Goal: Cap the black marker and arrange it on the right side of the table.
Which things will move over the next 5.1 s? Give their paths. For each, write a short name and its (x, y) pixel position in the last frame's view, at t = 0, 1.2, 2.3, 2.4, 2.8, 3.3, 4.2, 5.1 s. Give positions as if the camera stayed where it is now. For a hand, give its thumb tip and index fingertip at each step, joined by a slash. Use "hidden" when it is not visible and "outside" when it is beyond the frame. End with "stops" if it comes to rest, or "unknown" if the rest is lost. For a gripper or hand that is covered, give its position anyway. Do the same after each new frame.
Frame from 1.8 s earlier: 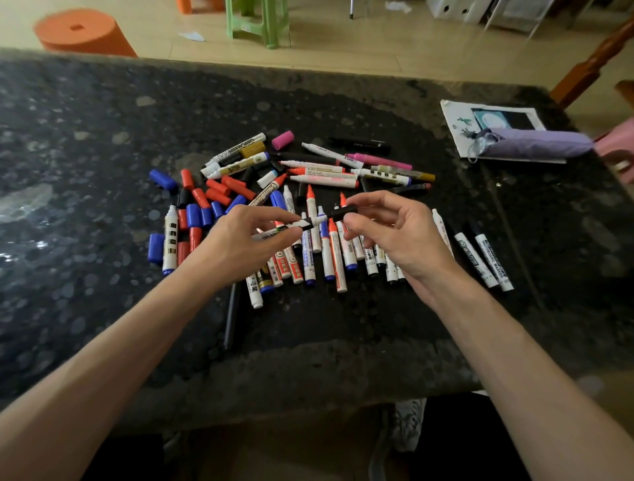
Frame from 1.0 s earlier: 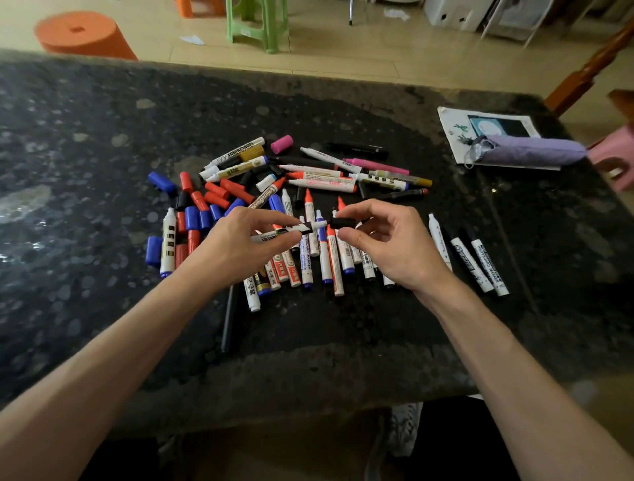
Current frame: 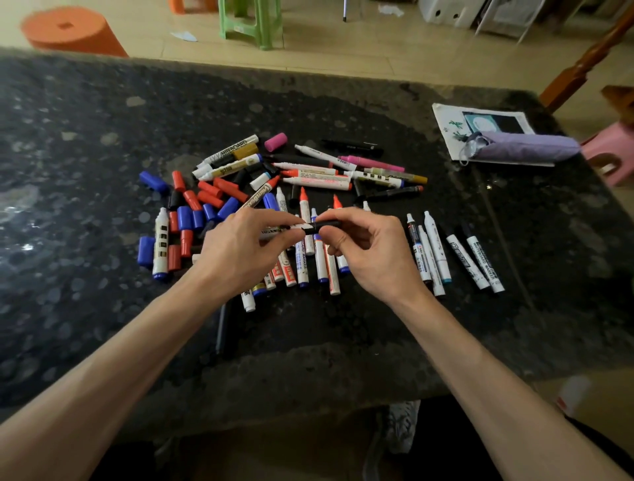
slim black-and-white marker: (281, 232) hidden (463, 269) stops
slim black cap: (327, 226) hidden (445, 244) stops
black marker with white barcode end: (418, 248) (418, 248) (418, 248) (418, 248) (418, 248) (429, 225) (363, 241) (362, 249)
black marker cap: hidden hidden (302, 218) (303, 219) (309, 224) (316, 229) (299, 242) (303, 245)
left hand: (304, 226)/(307, 219) (306, 221)/(325, 207) (306, 218)/(311, 220) (309, 222)/(314, 229) (313, 215)/(322, 223) (324, 227)/(327, 223) (305, 246)/(306, 237) (303, 243)/(311, 240)
right hand: (325, 228)/(318, 216) (431, 221)/(430, 205) (306, 234)/(305, 229) (309, 247)/(304, 238) (421, 242)/(421, 242) (421, 223)/(424, 230) (368, 238)/(358, 233) (354, 243)/(347, 229)

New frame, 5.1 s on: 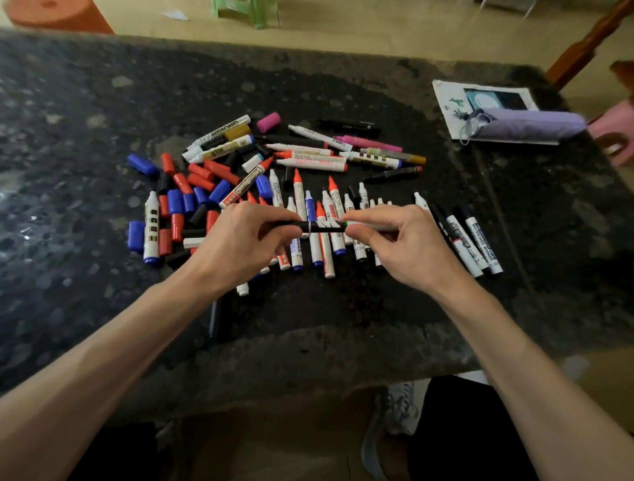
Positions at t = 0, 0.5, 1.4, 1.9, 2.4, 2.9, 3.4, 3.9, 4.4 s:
black marker with white barcode end: (352, 227) (356, 218) (287, 222) (242, 208) (245, 208) (260, 209) (263, 210) (263, 212) (266, 216)
black marker cap: (295, 227) (304, 224) (290, 213) (282, 208) (282, 208) hidden hidden hidden hidden
short black cap: hidden hidden hidden hidden (349, 184) (324, 196) (327, 195) (334, 204) (317, 210)
left hand: (295, 225)/(304, 222) (300, 222)/(306, 233) (288, 192)/(297, 207) (259, 205)/(261, 194) (261, 203)/(263, 194) (275, 210)/(279, 198) (276, 210)/(280, 198) (278, 213)/(281, 199) (282, 217)/(289, 207)
right hand: (348, 225)/(341, 210) (364, 218)/(356, 202) (290, 207)/(283, 210) (354, 187)/(363, 176) (346, 170)/(349, 155) (334, 196)/(338, 189) (338, 193)/(337, 186) (332, 216)/(331, 193) (320, 214)/(309, 198)

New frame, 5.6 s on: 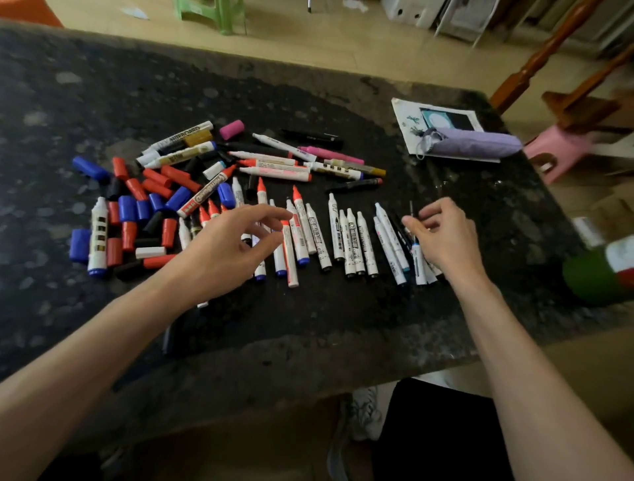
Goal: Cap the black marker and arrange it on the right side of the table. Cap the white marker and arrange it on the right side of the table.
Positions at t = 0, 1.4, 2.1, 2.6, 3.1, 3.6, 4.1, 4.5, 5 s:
short black cap: (407, 224) (393, 220) stops
white marker with teal end: (392, 238) (389, 237) (245, 233) (114, 178) (21, 162) (44, 172) (54, 180) (59, 180) (167, 204)
white cap with teal tip: (215, 171) (215, 171) (215, 171) (215, 171) (215, 171) (214, 167) (214, 172) (213, 165) (270, 206)
left hand: (280, 231)/(294, 212) (277, 228)/(295, 214) (264, 209)/(272, 224) (154, 171)/(156, 191) (79, 165)/(91, 169) (105, 174)/(113, 171) (118, 194)/(126, 178) (133, 198)/(140, 178) (214, 221)/(215, 201)
right hand: (405, 216)/(419, 213) (384, 230)/(397, 227) (257, 227)/(254, 227) (212, 200)/(207, 192) (253, 154)/(244, 143) (202, 163)/(228, 157) (207, 170)/(205, 155) (215, 158)/(211, 155) (265, 213)/(262, 197)

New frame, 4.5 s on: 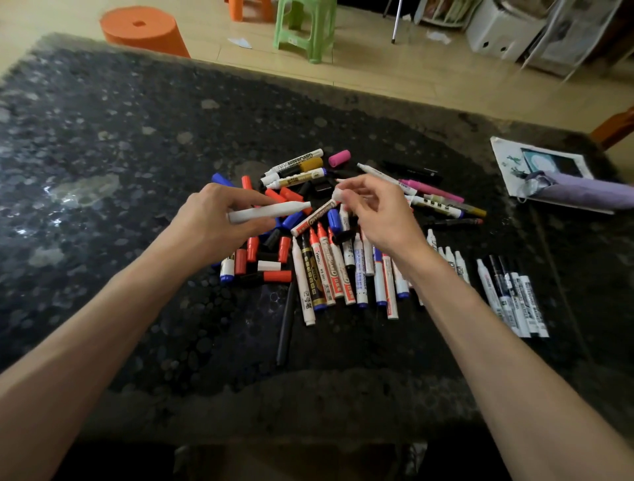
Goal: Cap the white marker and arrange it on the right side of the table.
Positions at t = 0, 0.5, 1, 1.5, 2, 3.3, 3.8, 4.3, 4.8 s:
white marker with teal end: (266, 211) (338, 240) (362, 244) (376, 259) (490, 264) hidden (559, 316) stops
white cap with teal tip: (339, 195) (395, 243) (403, 248) (414, 262) (534, 238) hidden (536, 271) stops
white whiteboard marker with black print: (462, 270) (462, 270) (462, 270) (462, 270) (462, 270) (462, 270) (464, 288) (404, 290) (375, 258)
left hand: (275, 220)/(287, 204) (343, 250)/(346, 232) (372, 252)/(371, 238) (380, 265)/(387, 253) (442, 275)/(446, 246) (404, 258)/(420, 254) (383, 253)/(398, 248) (407, 270)/(412, 273) (390, 257)/(387, 263)
right hand: (342, 190)/(336, 186) (389, 249)/(388, 233) (400, 250)/(395, 233) (406, 266)/(403, 248) (508, 254)/(503, 238) (503, 268)/(504, 269) (461, 286)/(469, 294) (409, 287)/(409, 299) (489, 280)/(494, 276)

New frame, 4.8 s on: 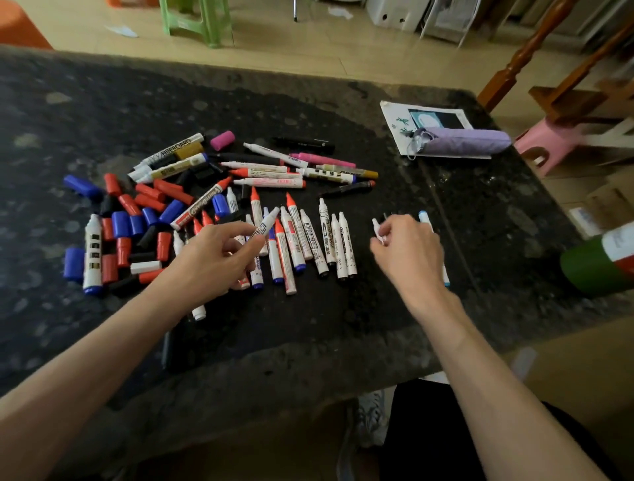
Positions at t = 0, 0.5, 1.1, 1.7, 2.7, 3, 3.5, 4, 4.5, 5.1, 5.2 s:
black marker cap: (231, 219) (231, 219) (234, 210) (238, 198) (245, 221) (258, 220) (261, 232) hidden hidden hidden hidden
white whiteboard marker with black print: (257, 235) (196, 210) (143, 201) (160, 215) (189, 227) (209, 228) (176, 217) (162, 220) (153, 219) (189, 225) (188, 224)
black marker cap: hidden hidden hidden hidden hidden (235, 191) (235, 191) (242, 191) (229, 186) (239, 215) (237, 216)
left hand: (266, 231)/(269, 238) (210, 204)/(213, 222) (163, 194)/(173, 198) (184, 216)/(192, 204) (204, 224)/(216, 211) (217, 226)/(234, 234) (178, 213)/(179, 243) (178, 213)/(193, 214) (170, 213)/(183, 209) (207, 222)/(222, 217) (205, 222)/(220, 215)
right hand: (377, 236)/(383, 231) (324, 231)/(330, 223) (224, 212)/(223, 196) (253, 199)/(252, 185) (248, 226)/(245, 209) (263, 220)/(258, 214) (262, 236)/(249, 214) (244, 197)/(243, 170) (248, 186)/(232, 178) (252, 219)/(244, 209) (248, 219)/(239, 211)

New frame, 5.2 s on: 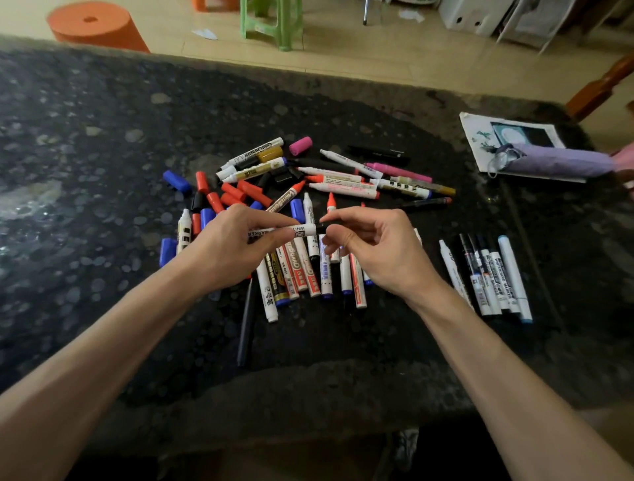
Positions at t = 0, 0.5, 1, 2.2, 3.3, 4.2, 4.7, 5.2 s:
white whiteboard marker with black print: (282, 232) (285, 244) (276, 242) (226, 201) (275, 222) (274, 230) (284, 232) (310, 233)
black marker cap: (328, 228) (329, 240) (343, 220) hidden hidden hidden hidden hidden
black cap with clip: hidden hidden hidden (294, 169) (351, 216) (327, 227) (332, 227) (346, 213)
left hand: (292, 229)/(304, 223) (293, 243)/(308, 239) (277, 229)/(294, 257) (229, 193)/(238, 187) (285, 224)/(294, 212) (286, 231)/(301, 217) (293, 231)/(314, 217) (309, 224)/(321, 245)
right hand: (332, 230)/(323, 222) (325, 244)/(320, 230) (343, 227)/(335, 215) (293, 170)/(303, 158) (345, 226)/(349, 192) (320, 233)/(320, 216) (328, 231)/(324, 215) (346, 212)/(337, 209)

